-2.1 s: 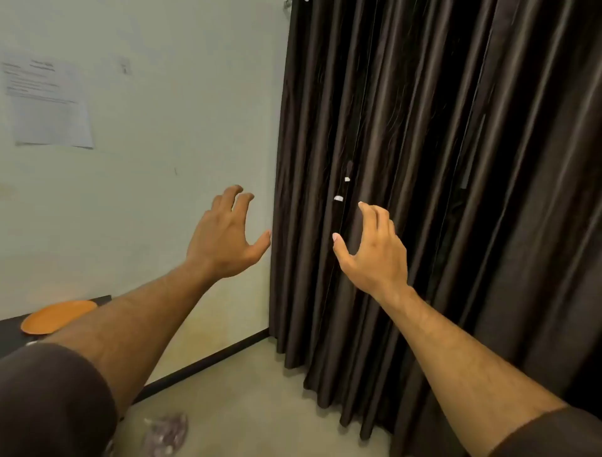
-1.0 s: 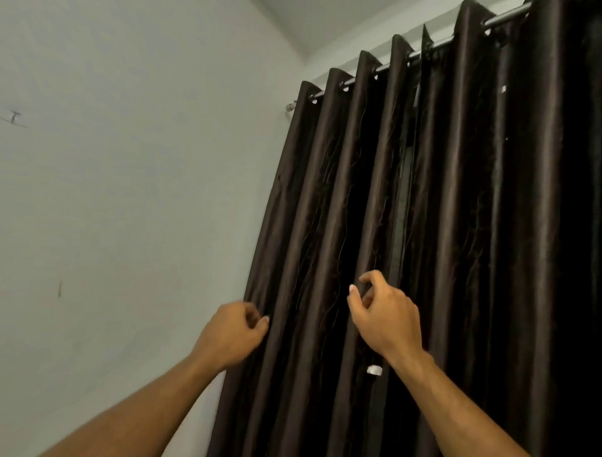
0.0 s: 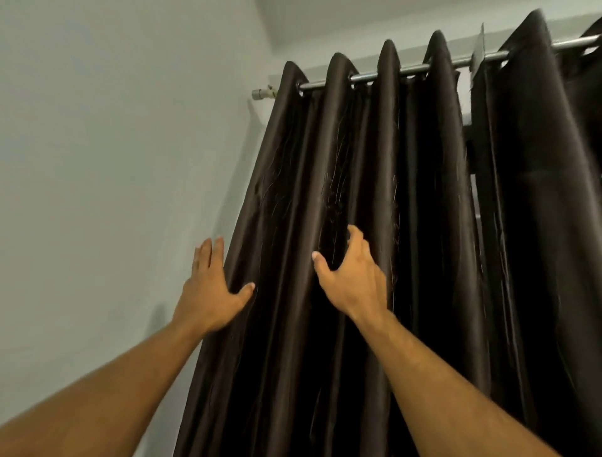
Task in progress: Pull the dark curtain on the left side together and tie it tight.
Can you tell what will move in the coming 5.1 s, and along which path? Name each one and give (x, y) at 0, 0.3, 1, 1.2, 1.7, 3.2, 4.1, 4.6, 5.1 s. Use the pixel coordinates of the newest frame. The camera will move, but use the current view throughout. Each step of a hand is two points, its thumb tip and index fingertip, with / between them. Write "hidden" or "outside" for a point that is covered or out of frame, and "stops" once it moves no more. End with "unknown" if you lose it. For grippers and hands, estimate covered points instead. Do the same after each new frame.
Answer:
dark brown curtain panel: (334, 273) (334, 255) (319, 261) (321, 250) (334, 249) (274, 242) (274, 322) (240, 397) (239, 447)
dark fabric tieback strap: hidden hidden hidden hidden hidden hidden (193, 440) outside outside
left hand: (254, 284)/(215, 236) (236, 312)/(229, 288) (221, 294)/(229, 261) (241, 286)/(242, 265) (263, 269)/(267, 227) (253, 215)/(247, 185) (274, 285)/(280, 268) (219, 388)/(238, 402) outside
right hand: (313, 253)/(352, 223) (277, 289)/(330, 258) (228, 276)/(240, 234) (222, 253)/(242, 249) (322, 238)/(344, 199) (268, 185)/(274, 153) (265, 257)/(284, 244) (239, 383)/(265, 358) outside

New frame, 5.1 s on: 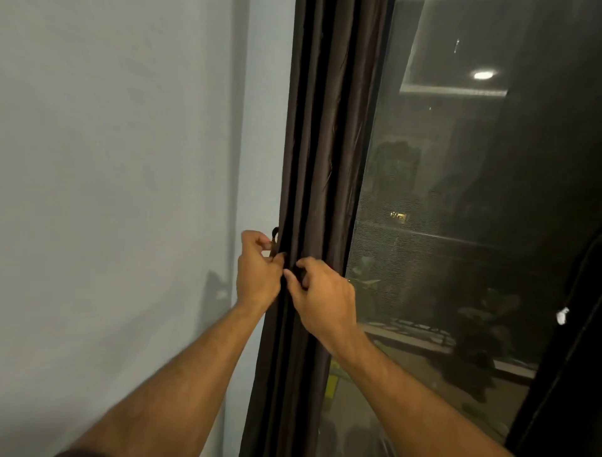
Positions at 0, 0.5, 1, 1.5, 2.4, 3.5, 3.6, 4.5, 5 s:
dark brown curtain panel: (310, 231) (312, 240) (318, 250) (322, 247) (322, 245) (327, 248) (324, 247) (319, 275) (325, 266)
dark fabric tieback strap: (276, 240) hidden hidden hidden (299, 258) (291, 307) (291, 305) (285, 298) (309, 302)
left hand: (278, 255)/(271, 245) (296, 255)/(280, 244) (290, 259)/(291, 231) (290, 247)/(288, 214) (299, 275)/(300, 280) (311, 249)/(329, 254) (313, 250)/(331, 257) (294, 251)/(296, 277) (305, 283)/(306, 288)
right hand: (286, 270)/(298, 265) (282, 278)/(284, 284) (318, 263)/(335, 244) (304, 283)/(307, 257) (309, 249)/(319, 249) (337, 257)/(332, 250) (326, 259)/(326, 261) (320, 255)/(341, 276) (337, 279)/(327, 285)

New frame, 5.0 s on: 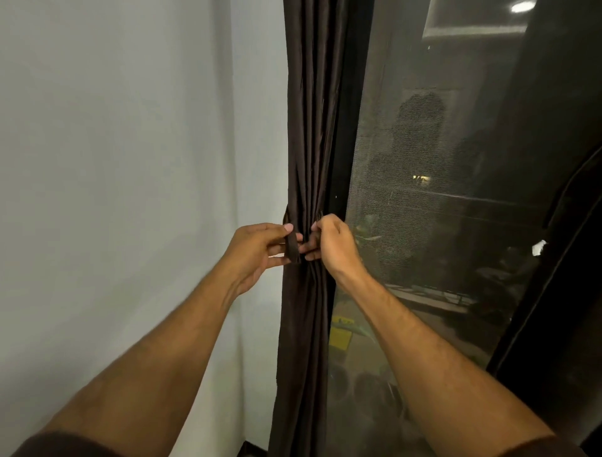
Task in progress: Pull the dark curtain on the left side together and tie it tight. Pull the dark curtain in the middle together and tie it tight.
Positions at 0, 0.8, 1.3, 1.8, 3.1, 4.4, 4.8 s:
dark brown curtain panel: (309, 212) (304, 207) (303, 207) (296, 202) outside stops
dark fabric tieback strap: (293, 245) (302, 240) (293, 237) (290, 235) (296, 232) hidden hidden
left hand: (290, 229)/(293, 235) (294, 236)/(292, 231) (300, 220)/(295, 234) (290, 224)/(286, 232) (271, 240)/(270, 232) outside outside
right hand: (321, 225)/(311, 230) (309, 237)/(310, 233) (290, 245)/(293, 252) (294, 217)/(308, 212) (324, 226)/(322, 235) outside outside

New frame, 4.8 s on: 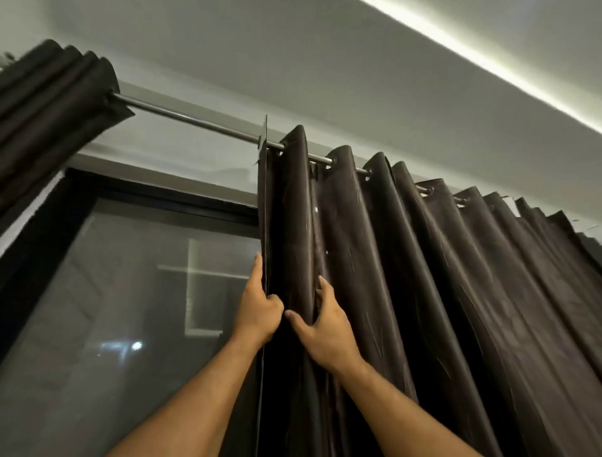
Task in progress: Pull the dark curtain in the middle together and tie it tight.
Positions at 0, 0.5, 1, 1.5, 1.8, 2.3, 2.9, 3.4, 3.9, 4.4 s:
dark brown curtain panel: (339, 283) (345, 304) (363, 315) (331, 327) (360, 325) (355, 329) (352, 323) (268, 332) (214, 455) outside
left hand: (269, 297)/(257, 251) (268, 260)/(270, 262) (255, 271)/(271, 254) (272, 274)/(272, 262) (268, 279)/(274, 258) (293, 292)/(295, 265) (269, 294)/(277, 275) (242, 298)/(259, 271) (228, 380)/(235, 339) outside
right hand: (289, 313)/(320, 275) (258, 297)/(251, 281) (339, 277)/(343, 260) (257, 234)/(250, 244) (354, 271)/(398, 257) (283, 267)/(273, 242) (345, 303)/(359, 308) (247, 272)/(245, 248) (210, 312)/(222, 300) outside

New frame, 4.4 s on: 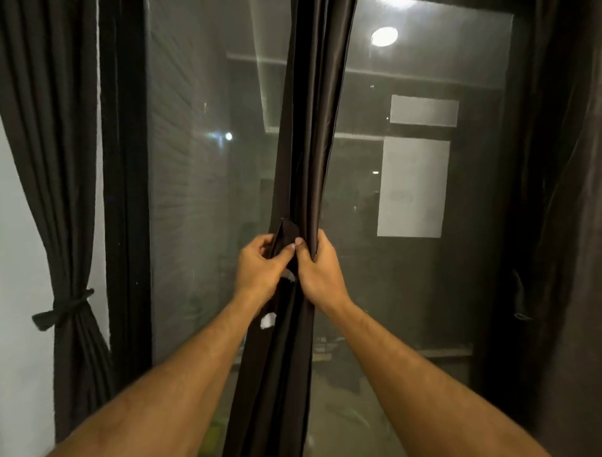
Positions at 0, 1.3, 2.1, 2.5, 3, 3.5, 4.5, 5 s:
dark brown curtain panel: (299, 231) (331, 247) (327, 267) (315, 269) (313, 266) (309, 259) (320, 260) (329, 255)
dark tieback strap with white ends: (281, 247) (279, 248) (280, 251) (265, 248) (275, 249) (275, 247) (282, 252) (279, 251)
left hand: (292, 247)/(286, 239) (277, 290)/(285, 283) (291, 290)/(288, 304) (280, 282)/(276, 303) (287, 278)/(284, 300) (283, 276)/(279, 300) (303, 269)/(295, 306) (297, 276)/(290, 301)
right hand: (299, 237)/(294, 232) (345, 299)/(348, 300) (295, 302)/(294, 303) (324, 300)/(348, 278) (305, 289)/(327, 277) (315, 284)/(321, 292) (308, 309)/(303, 307) (347, 277)/(360, 267)

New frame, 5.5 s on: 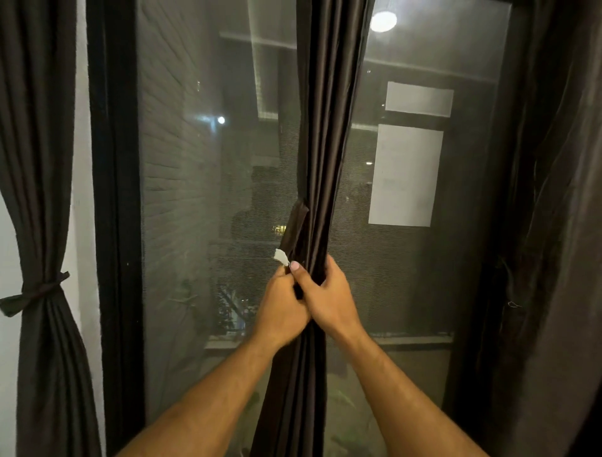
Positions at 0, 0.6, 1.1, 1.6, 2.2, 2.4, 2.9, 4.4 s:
dark brown curtain panel: (315, 231) (312, 224) (311, 219) (300, 206) (307, 208) (310, 219) (311, 228) (315, 209)
dark tieback strap with white ends: (293, 234) (283, 230) (284, 224) (268, 225) (277, 227) (282, 228) (357, 257) (301, 242)
left hand: (318, 286)/(321, 275) (271, 266)/(280, 251) (265, 258)/(275, 252) (273, 225)/(293, 229) (297, 204)/(313, 227) (289, 205)/(291, 228) (291, 192)/(281, 218) (274, 239)/(292, 244)
right hand: (296, 261)/(299, 256) (313, 262)/(305, 253) (313, 264)/(306, 255) (295, 257)/(290, 243) (310, 215)/(299, 225) (316, 210)/(310, 218) (338, 204)/(345, 223) (293, 257)/(298, 259)

